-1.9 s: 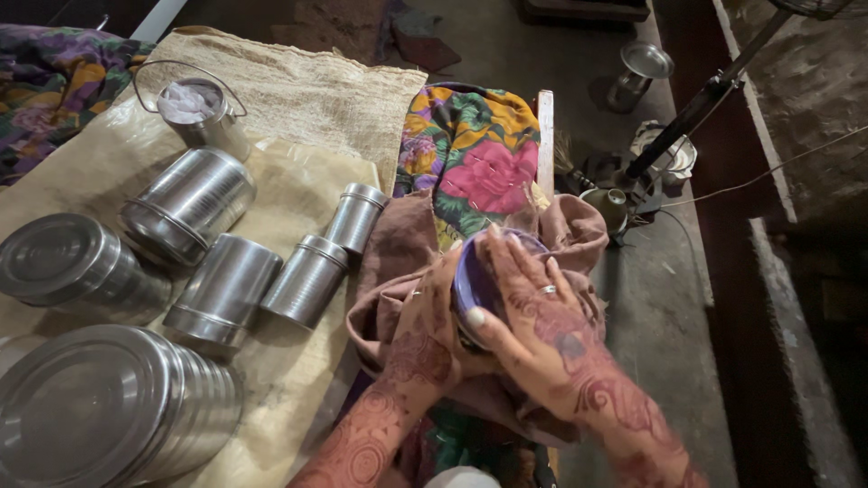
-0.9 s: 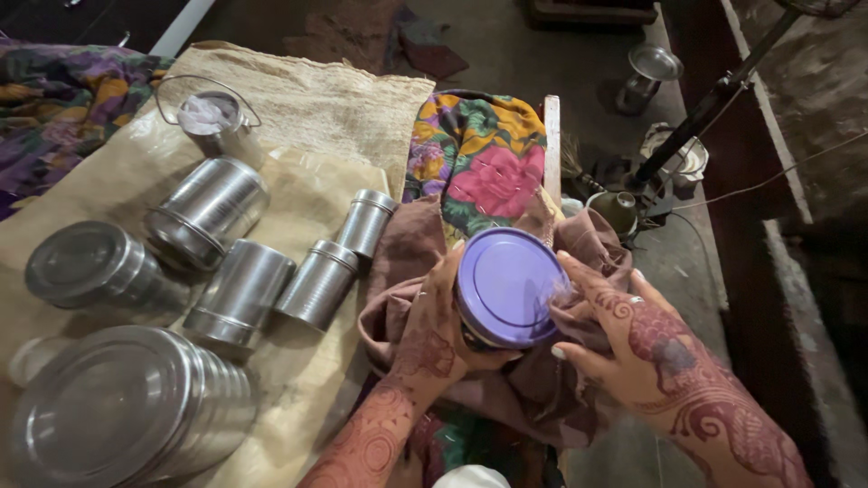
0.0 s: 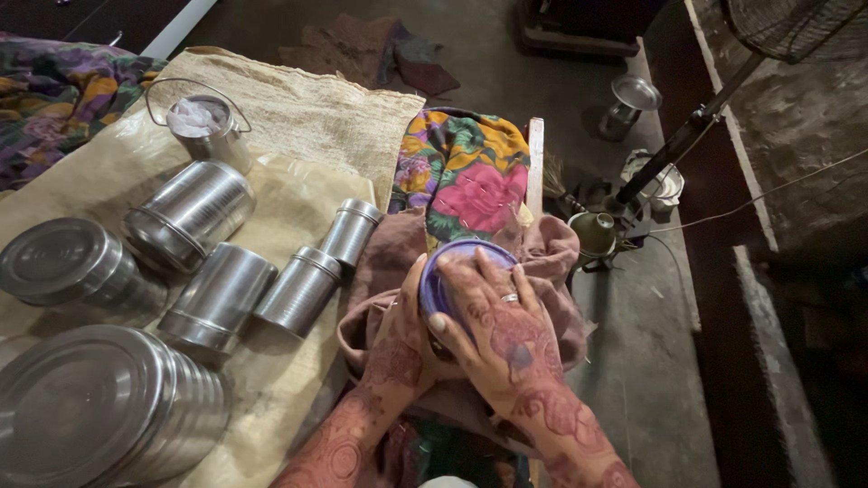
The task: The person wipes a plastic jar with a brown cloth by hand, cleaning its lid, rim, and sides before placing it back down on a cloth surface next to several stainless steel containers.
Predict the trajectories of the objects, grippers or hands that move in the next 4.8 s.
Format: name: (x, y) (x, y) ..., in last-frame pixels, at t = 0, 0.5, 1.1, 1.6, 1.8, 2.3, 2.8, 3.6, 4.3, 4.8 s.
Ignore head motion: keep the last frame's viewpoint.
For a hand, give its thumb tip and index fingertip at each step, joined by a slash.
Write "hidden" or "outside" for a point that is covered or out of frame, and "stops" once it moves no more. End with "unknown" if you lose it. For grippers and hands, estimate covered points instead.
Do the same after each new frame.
plastic jar with purple lid: (458, 282) (477, 292) (478, 295) (467, 287) (464, 283) (459, 281) hidden hidden hidden hidden
brown cloth: (400, 271) (486, 384) (490, 383) (461, 392) (451, 395) (458, 392) (495, 384) (526, 368) (526, 368) (539, 365)
left hand: (475, 351)/(420, 260) (484, 360)/(439, 252) (485, 354)/(446, 257) (476, 347)/(422, 253) (473, 350)/(413, 250) (483, 351)/(421, 248) unknown
right hand: (439, 320)/(444, 264) (517, 295)/(521, 259) (536, 332)/(502, 295) (493, 348)/(462, 277) (461, 350)/(449, 273) (450, 319)/(455, 255) (527, 274)/(538, 235) (638, 265)/(634, 250) (595, 302)/(626, 272) (616, 334)/(639, 306)

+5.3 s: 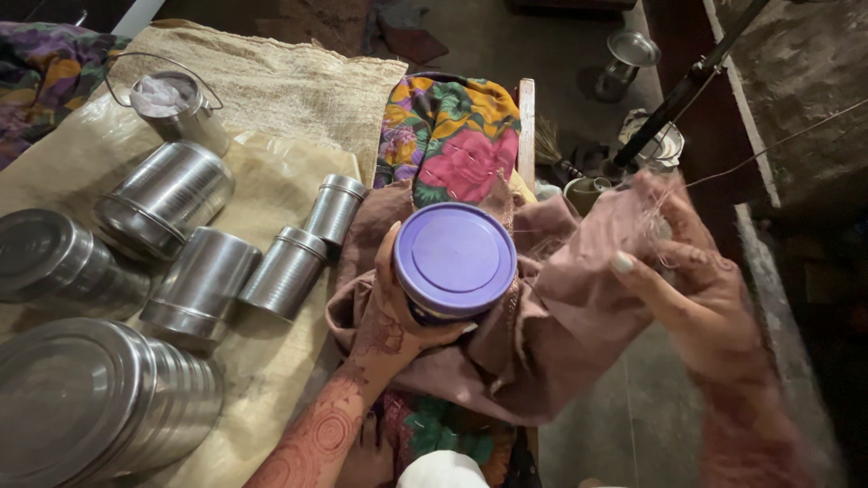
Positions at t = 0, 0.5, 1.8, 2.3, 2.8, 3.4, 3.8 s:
plastic jar with purple lid: hidden hidden (452, 276) (478, 276) (477, 269) (456, 271) (462, 266)
brown cloth: (549, 325) (514, 346) (464, 374) (496, 366) (460, 376) (499, 341) (507, 339)
right hand: (622, 273)/(621, 236) (559, 264)/(538, 240) (489, 314)/(433, 256) (533, 316)/(514, 234) (503, 346)/(476, 327) (525, 247)/(514, 229) (518, 297)/(513, 260)

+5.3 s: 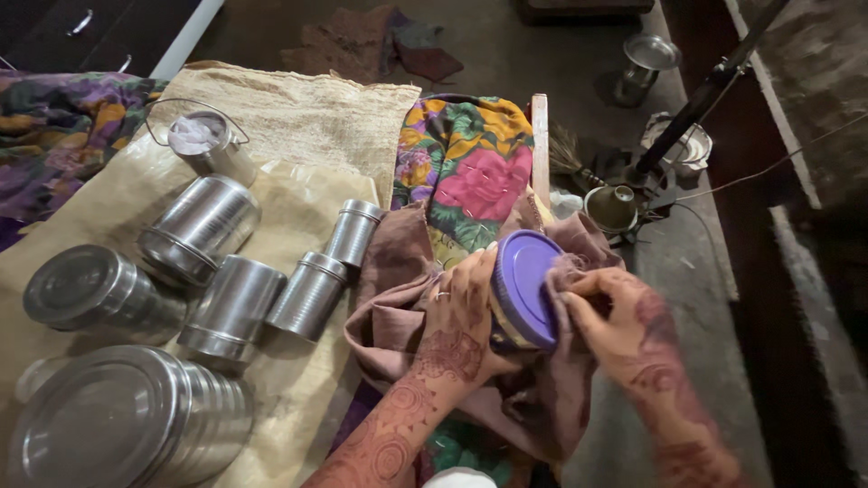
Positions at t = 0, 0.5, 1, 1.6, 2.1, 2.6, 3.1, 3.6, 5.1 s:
plastic jar with purple lid: (523, 291) (529, 288) (502, 280) (485, 271) (459, 280) (468, 283) (447, 280) (448, 256) (454, 245)
brown cloth: (536, 373) (553, 367) (552, 353) (534, 343) (523, 348) (522, 340) (499, 339) (505, 319) (494, 300)
left hand: (537, 350)/(487, 247) (536, 351)/(485, 245) (510, 348)/(449, 236) (437, 324)/(395, 241) (444, 313)/(423, 211) (435, 361)/(498, 231) (424, 300)/(472, 205) (445, 225)/(448, 193) (463, 241)/(460, 203)
right hand: (568, 300)/(573, 292) (605, 285)/(595, 284) (633, 257)/(631, 251) (563, 266)/(575, 224) (531, 278)/(536, 269) (510, 289)/(515, 246) (500, 267)/(505, 239) (530, 224)/(528, 208) (479, 222)/(517, 176)

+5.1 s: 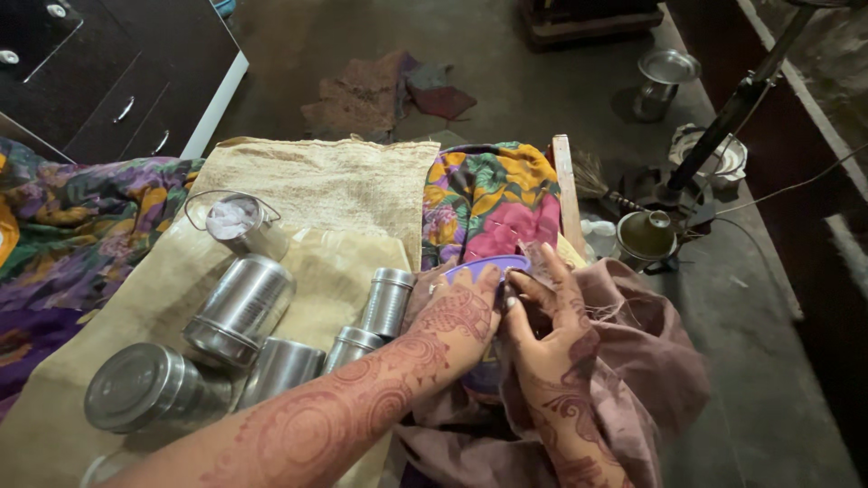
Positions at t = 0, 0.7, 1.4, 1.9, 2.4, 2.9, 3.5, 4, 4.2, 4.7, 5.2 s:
plastic jar with purple lid: (488, 319) (491, 346) (490, 349) (486, 349) (483, 345) (486, 342) (484, 349) stops
brown cloth: (542, 393) (560, 397) (553, 399) (547, 402) (543, 398) (550, 398) (548, 401) (541, 398) (545, 397) stops
left hand: (498, 317)/(490, 275) (509, 323)/(493, 273) (499, 328)/(492, 281) (491, 327)/(486, 279) (490, 325)/(479, 283) (491, 323)/(476, 277) (494, 334)/(487, 286) (487, 324)/(479, 287) (491, 325)/(481, 285) (492, 331)/(479, 288) (487, 335)/(477, 288)
right hand: (513, 306)/(547, 252) (542, 297)/(524, 275) (538, 301)/(514, 284) (523, 293)/(509, 282) (521, 288)/(514, 276) (535, 301)/(526, 278) (517, 305)/(506, 287) (507, 290)/(504, 276) (520, 292)/(508, 276) (519, 299)/(507, 282) (521, 304)/(505, 287)

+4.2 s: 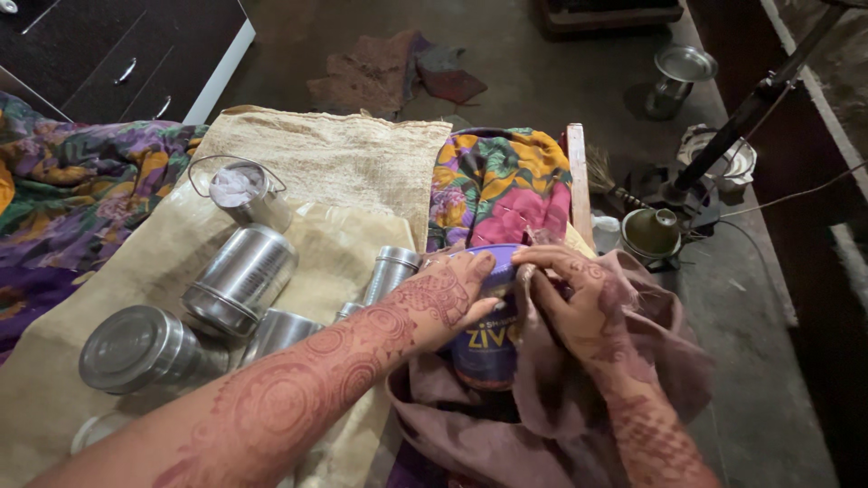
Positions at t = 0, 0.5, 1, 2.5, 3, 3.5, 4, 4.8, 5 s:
left hand: (497, 304)/(489, 263) (497, 309)/(487, 266) (492, 314)/(485, 266) (482, 303)/(470, 268) (484, 307)/(471, 266) (490, 306)/(474, 255) (481, 303)/(468, 257) stops
right hand: (531, 271)/(520, 254) (528, 279)/(518, 260) (530, 284)/(515, 266) (573, 260)/(584, 255) (547, 288)/(558, 274) (544, 286)/(535, 271) (531, 297)/(518, 279) stops

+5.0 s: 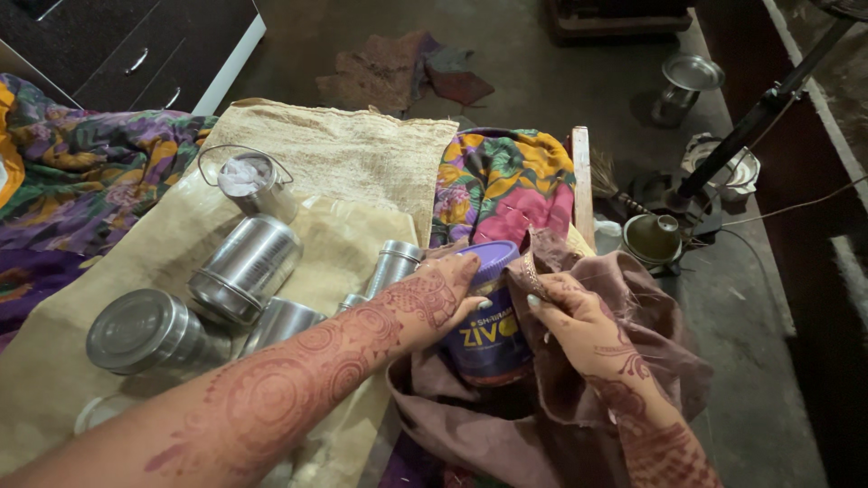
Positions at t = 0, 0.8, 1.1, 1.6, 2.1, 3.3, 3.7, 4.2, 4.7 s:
left hand: (480, 302)/(471, 261) (485, 308)/(474, 271) (486, 310)/(475, 278) (485, 309)/(474, 274) (488, 311)/(476, 278) (487, 309)/(476, 274) (485, 312)/(476, 277) (483, 309)/(475, 273) (479, 320)/(475, 289)
right hand: (532, 304)/(520, 288) (580, 274)/(571, 273) (540, 287)/(540, 272) (529, 291)/(521, 270) (535, 295)/(526, 274) (536, 299)/(525, 279) (535, 298)/(523, 274) (532, 297)/(520, 273) (522, 292)/(508, 270)

